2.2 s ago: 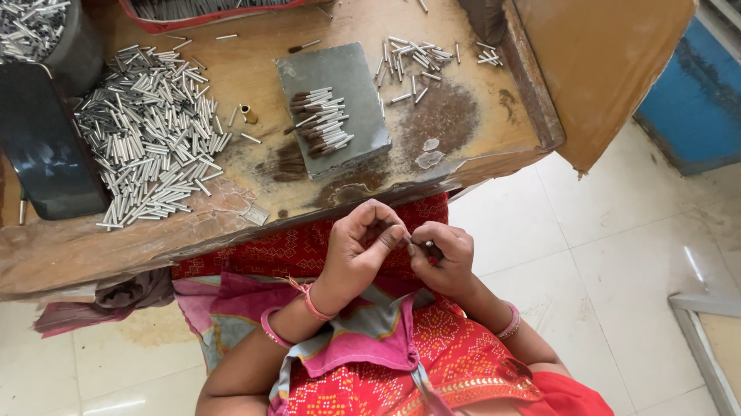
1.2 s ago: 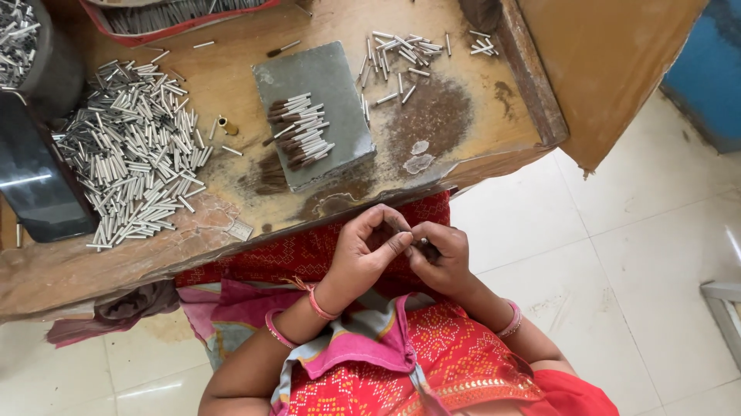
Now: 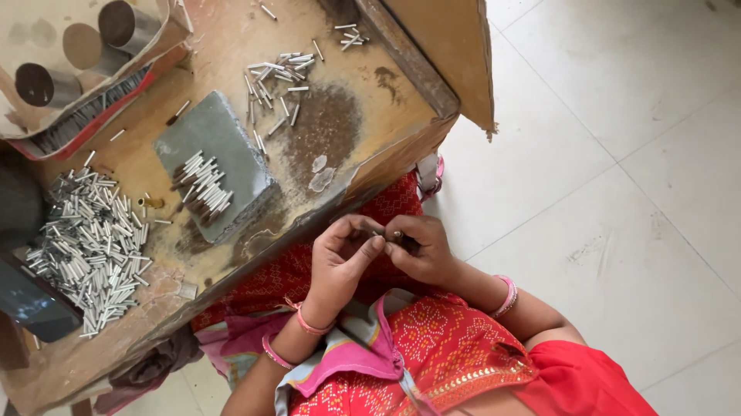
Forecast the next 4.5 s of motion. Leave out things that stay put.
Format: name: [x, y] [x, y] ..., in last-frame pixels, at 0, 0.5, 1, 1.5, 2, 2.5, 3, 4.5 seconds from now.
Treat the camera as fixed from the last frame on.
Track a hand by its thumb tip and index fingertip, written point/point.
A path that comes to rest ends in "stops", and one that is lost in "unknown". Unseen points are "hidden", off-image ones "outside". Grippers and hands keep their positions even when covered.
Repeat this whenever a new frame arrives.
bundle of dark brown bristles: [406, 243] [410, 245] [411, 243] [395, 250] [375, 153] [370, 127] [349, 76] [326, 242]
small silver ferrule: [380, 235] [370, 250] [357, 259] [331, 272] [320, 173] [314, 149] [312, 159] [312, 159]
small silver ferrule: hidden hidden hidden hidden hidden hidden [328, 79] [314, 240]
left hand: [381, 240]/[379, 233] [371, 245]/[365, 246] [364, 252]/[349, 254] [339, 259]/[329, 259] [239, 256]/[216, 242] [230, 242]/[235, 231] [224, 375]/[218, 378] [298, 236]/[294, 236]
right hand: [389, 244]/[394, 241] [387, 244]/[388, 238] [387, 239]/[392, 235] [377, 247]/[377, 244] [358, 152]/[359, 143] [354, 131]/[350, 112] [336, 85]/[328, 63] [331, 241]/[308, 222]

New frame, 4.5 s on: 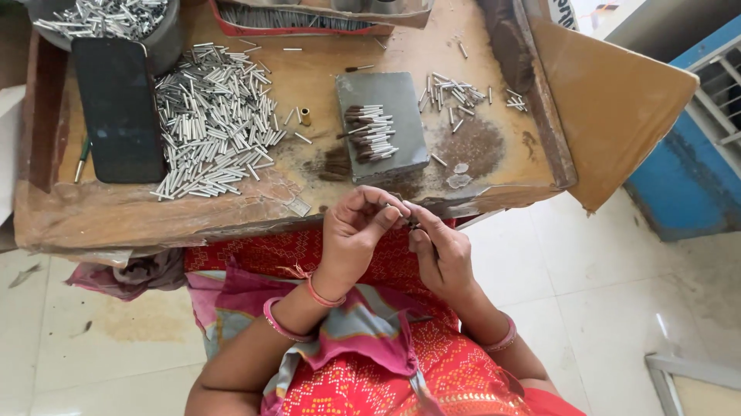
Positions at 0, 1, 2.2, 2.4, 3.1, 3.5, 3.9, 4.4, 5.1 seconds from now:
bundle of dark brown bristles: [415, 226] [432, 242] [436, 255] [435, 259] [460, 121] [472, 107] [468, 171] [429, 202] [431, 222]
small silver ferrule: [439, 159] [439, 159] [439, 159] [439, 159] [441, 162] [441, 163] [442, 164] [419, 188] [418, 205]
small silver ferrule: [406, 220] [408, 225] [414, 244] [413, 244] [383, 131] hidden hidden hidden hidden
left hand: [394, 209]/[393, 207] [394, 224]/[396, 219] [410, 236]/[405, 232] [409, 234]/[405, 232] [390, 151]/[383, 139] [379, 148]/[376, 139] [415, 164]/[413, 149] [405, 175]/[403, 176] [411, 199]/[408, 198]
right hand: [418, 228]/[411, 202] [415, 236]/[410, 222] [415, 245]/[420, 239] [416, 247]/[418, 244] [453, 126]/[463, 121] [460, 106]/[466, 102] [445, 172]/[455, 164] [425, 194]/[419, 177] [418, 212]/[416, 176]

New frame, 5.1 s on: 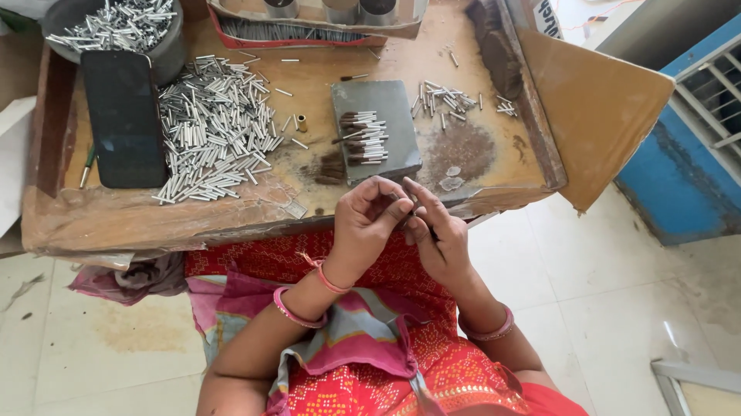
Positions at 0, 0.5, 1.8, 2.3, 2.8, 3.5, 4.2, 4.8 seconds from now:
bundle of dark brown bristles: [426, 225] [444, 235] [453, 144] [439, 207] [428, 227] [442, 238] [476, 135] [469, 167]
small silver ferrule: [413, 209] [421, 223] [381, 146] [389, 162] [389, 162] [389, 162] [389, 162] hidden
small silver ferrule: hidden hidden [444, 142] [420, 197] [413, 208] [419, 223] [414, 186] [402, 175]
left hand: [407, 203]/[404, 202] [409, 218]/[410, 209] [378, 157]/[378, 140] [414, 197]/[412, 198] [408, 203]/[404, 201] [409, 213]/[408, 213] [402, 191]/[403, 186] [413, 159]/[416, 150]
right hand: [414, 216]/[411, 181] [421, 226]/[427, 225] [446, 147]/[457, 144] [424, 201]/[424, 188] [416, 215]/[414, 184] [420, 227]/[429, 225] [465, 130]/[471, 124] [447, 168]/[455, 163]

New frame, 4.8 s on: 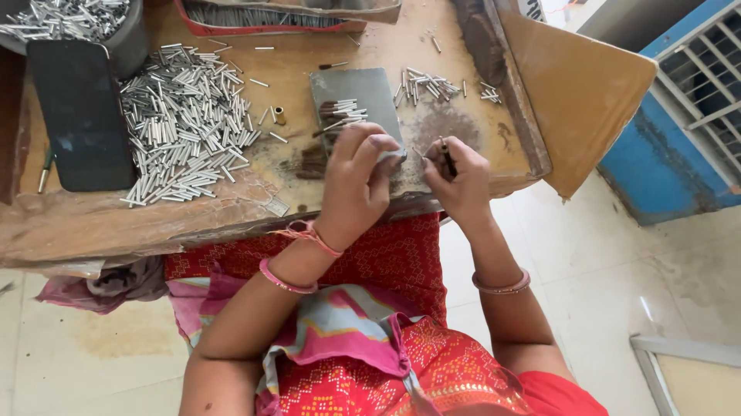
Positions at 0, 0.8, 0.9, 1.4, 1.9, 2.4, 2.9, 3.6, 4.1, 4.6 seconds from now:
bundle of dark brown bristles: [448, 162] [423, 214] [422, 219] [438, 231] [433, 231] [447, 176] [439, 203] [454, 189] [413, 218] [416, 229]
small silver ferrule: [379, 173] [362, 158] [362, 158] [362, 158] [362, 158] [362, 158] hidden hidden hidden hidden
small silver ferrule: [421, 156] [410, 196] [411, 200] [411, 213] [412, 215] [391, 191] [378, 180] [360, 165] stops
small silver ferrule: hidden [431, 157] [431, 157] [431, 157] [431, 157] [431, 157] [421, 198] [432, 214] [393, 206] [394, 214]
left hand: [391, 156]/[393, 147] [401, 188]/[398, 184] [403, 197]/[399, 194] [402, 214]/[407, 204] [405, 214]/[403, 207] [385, 196]/[382, 189] [378, 173]/[376, 162] [421, 218]/[422, 220] [389, 194]/[386, 191] [388, 200]/[386, 199]
right hand: [427, 163]/[434, 158] [409, 200]/[407, 165] [406, 204]/[408, 165] [415, 218]/[418, 216] [409, 220]/[414, 220] [428, 163]/[432, 165] [423, 203]/[426, 196] [467, 195]/[453, 155] [403, 204]/[402, 174] [404, 217]/[405, 185]

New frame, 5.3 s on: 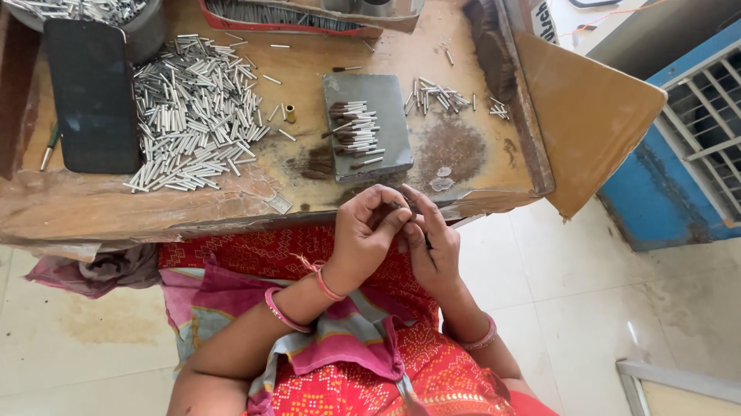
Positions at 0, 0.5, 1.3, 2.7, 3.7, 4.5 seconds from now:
bundle of dark brown bristles: [424, 235] [430, 236] [422, 246] [433, 190] [411, 199] [406, 214]
small silver ferrule: [411, 215] [414, 222] [401, 212] [375, 146] hidden hidden
small silver ferrule: hidden hidden hidden [406, 179] [396, 190] [395, 202]
left hand: [404, 210]/[400, 210] [400, 215]/[403, 210] [404, 220]/[404, 214] [365, 156]/[367, 152] [389, 190]/[389, 187] [381, 188]/[383, 189]
right hand: [410, 220]/[412, 187] [409, 225]/[409, 218] [400, 237]/[406, 233] [421, 183]/[422, 175] [421, 184]/[412, 171] [406, 212]/[406, 184]

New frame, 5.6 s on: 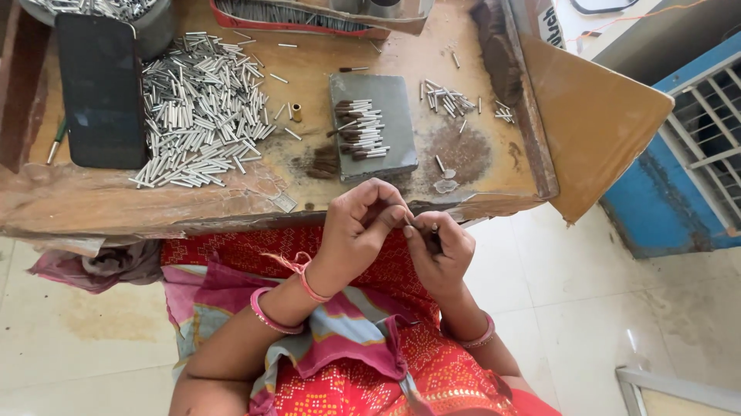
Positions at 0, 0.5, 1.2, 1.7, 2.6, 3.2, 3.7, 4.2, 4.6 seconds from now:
bundle of dark brown bristles: [432, 240] [459, 205] [447, 217] [423, 222] [427, 234] [430, 240] [434, 241] [437, 126] [460, 164]
small silver ferrule: [408, 221] [412, 222] [370, 153] hidden hidden hidden hidden hidden hidden
small silver ferrule: [440, 163] [440, 163] [430, 200] [411, 203] [410, 217] [411, 217] [415, 226] [392, 146] hidden
small silver ferrule: hidden hidden hidden hidden hidden hidden hidden [418, 129] [440, 162]
left hand: [399, 210]/[400, 208] [407, 226]/[405, 219] [422, 203]/[418, 192] [395, 187]/[395, 185] [394, 206]/[400, 202] [407, 220]/[404, 207] [412, 226]/[409, 224] [393, 149]/[387, 141] [373, 141]/[375, 134]
right hand: [410, 222]/[419, 224] [465, 197]/[449, 203] [429, 203]/[435, 200] [423, 211]/[415, 194] [409, 226]/[414, 210] [409, 224]/[417, 224] [416, 233]/[421, 231] [425, 130]/[417, 109] [447, 168]/[455, 153]

